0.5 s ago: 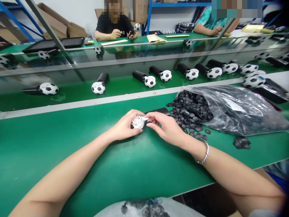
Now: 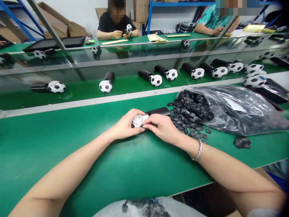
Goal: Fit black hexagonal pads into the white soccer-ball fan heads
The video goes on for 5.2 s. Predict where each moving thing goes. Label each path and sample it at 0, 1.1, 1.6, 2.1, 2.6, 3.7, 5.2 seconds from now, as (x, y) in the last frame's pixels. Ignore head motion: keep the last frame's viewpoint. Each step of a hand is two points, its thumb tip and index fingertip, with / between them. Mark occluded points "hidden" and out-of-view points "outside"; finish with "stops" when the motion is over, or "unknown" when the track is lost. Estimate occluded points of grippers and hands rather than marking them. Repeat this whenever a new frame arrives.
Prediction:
soccer-ball fan with black handle: (144, 119) (103, 87) (111, 87) stops
soccer-ball fan with black handle: hidden outside outside outside (125, 120) (141, 116) (142, 115)
left hand: (145, 129)/(147, 116) (93, 93)/(85, 84) outside (15, 164)/(25, 145) (109, 140)/(126, 140) (137, 125)/(144, 105) (143, 123)/(143, 107)

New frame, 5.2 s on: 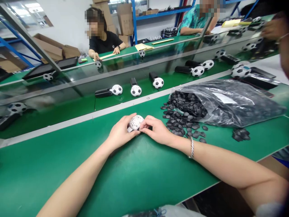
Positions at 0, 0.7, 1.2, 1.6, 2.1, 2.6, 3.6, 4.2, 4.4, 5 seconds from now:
left hand: (139, 131)/(137, 114) (139, 130)/(138, 114) (140, 131)/(138, 115) (139, 131)/(139, 116) (127, 129)/(140, 117) (126, 128)/(137, 115) (129, 132)/(139, 117) (140, 132)/(137, 116) (139, 132)/(136, 118) (138, 139)/(141, 120)
right hand: (142, 128)/(142, 130) (141, 128)/(143, 121) (141, 129)/(140, 115) (142, 125)/(141, 115) (156, 120)/(154, 119) (150, 121)/(146, 120) (146, 126)/(144, 127) (140, 129)/(141, 129) (137, 130)/(142, 129) (151, 131)/(151, 131)

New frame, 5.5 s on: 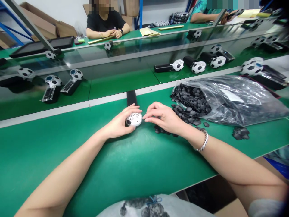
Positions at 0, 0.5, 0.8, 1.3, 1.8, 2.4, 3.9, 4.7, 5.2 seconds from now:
soccer-ball fan with black handle: (133, 115) (137, 116) (137, 116) (137, 116) (135, 114) (140, 119) (142, 112) (161, 66) (161, 66)
soccer-ball fan with black handle: hidden hidden hidden hidden hidden hidden outside (17, 94) (91, 108)
left hand: (136, 127)/(142, 112) (143, 130)/(145, 115) (144, 128)/(146, 117) (143, 129)/(143, 115) (137, 125)/(136, 110) (134, 130)/(142, 115) (134, 122)/(131, 106) (37, 94)/(13, 91) (114, 111)/(109, 94)
right hand: (146, 119)/(144, 119) (142, 123)/(141, 125) (142, 123)/(141, 122) (152, 122)/(152, 116) (157, 118)/(156, 115) (152, 115)/(148, 115) (144, 119)/(140, 107) (153, 99)/(150, 92) (155, 119)/(152, 119)

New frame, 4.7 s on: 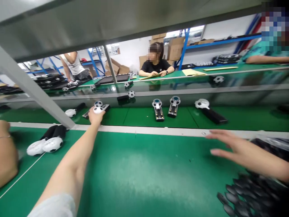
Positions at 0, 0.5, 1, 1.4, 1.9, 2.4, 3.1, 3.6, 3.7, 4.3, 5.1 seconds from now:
soccer-ball fan with black handle: (98, 110) (184, 162) (210, 181) (208, 185) (208, 185) (206, 184) (210, 188) (219, 192) (222, 193) (211, 186) (212, 188)
left hand: (105, 111)/(95, 107) (171, 153)/(166, 131) (188, 177)/(184, 148) (186, 180)/(183, 149) (188, 182)/(184, 150) (185, 181)/(186, 152) (197, 188)/(188, 154) (194, 185)/(189, 155) (195, 186)/(190, 155) (191, 186)/(188, 154) (195, 187)/(190, 156)
right hand: (213, 148)/(207, 137) (226, 185)/(217, 180) (213, 169)/(210, 163) (213, 175)/(208, 173) (213, 164)/(211, 164) (205, 166)/(203, 164) (201, 186)/(201, 187) (200, 185)/(196, 164) (202, 186)/(198, 168) (205, 191)/(205, 192) (199, 186)/(201, 181)

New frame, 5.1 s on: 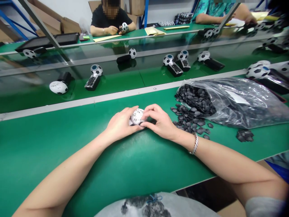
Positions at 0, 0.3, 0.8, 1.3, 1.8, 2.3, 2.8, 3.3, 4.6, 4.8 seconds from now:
left hand: (142, 126)/(139, 107) (141, 124)/(140, 108) (126, 119)/(141, 109) (127, 119)/(141, 107) (142, 125)/(140, 109) (144, 131)/(142, 112) (142, 129)/(145, 114) (139, 127)/(145, 112) (142, 126)/(141, 110) (138, 127)/(142, 111)
right hand: (141, 123)/(142, 120) (141, 124)/(141, 113) (155, 110)/(154, 109) (148, 119)/(146, 119) (141, 122)/(141, 113) (151, 113)/(151, 109) (157, 116)/(156, 114) (152, 117)/(149, 118) (153, 123)/(154, 122) (151, 121)/(147, 119)

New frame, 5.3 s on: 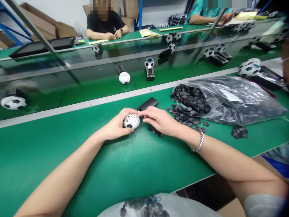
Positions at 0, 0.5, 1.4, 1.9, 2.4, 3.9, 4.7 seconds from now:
soccer-ball fan with black handle: (135, 118) (135, 118) (136, 117) (117, 89) (109, 81) (128, 79) (128, 79)
soccer-ball fan with black handle: (124, 76) (124, 76) (124, 76) (124, 76) (148, 68) (136, 117) (135, 115)
black hexagonal pad: hidden hidden hidden hidden hidden (149, 111) (141, 117)
left hand: (134, 129)/(138, 114) (139, 128)/(138, 114) (137, 125)/(138, 115) (119, 98)/(117, 90) (118, 92)/(107, 77) (130, 126)/(138, 106) (132, 125)/(135, 106)
right hand: (144, 119)/(140, 119) (142, 122)/(142, 123) (138, 122)/(141, 122) (145, 87)/(147, 79) (147, 77)/(149, 70) (151, 112)/(147, 109) (145, 118)/(143, 119)

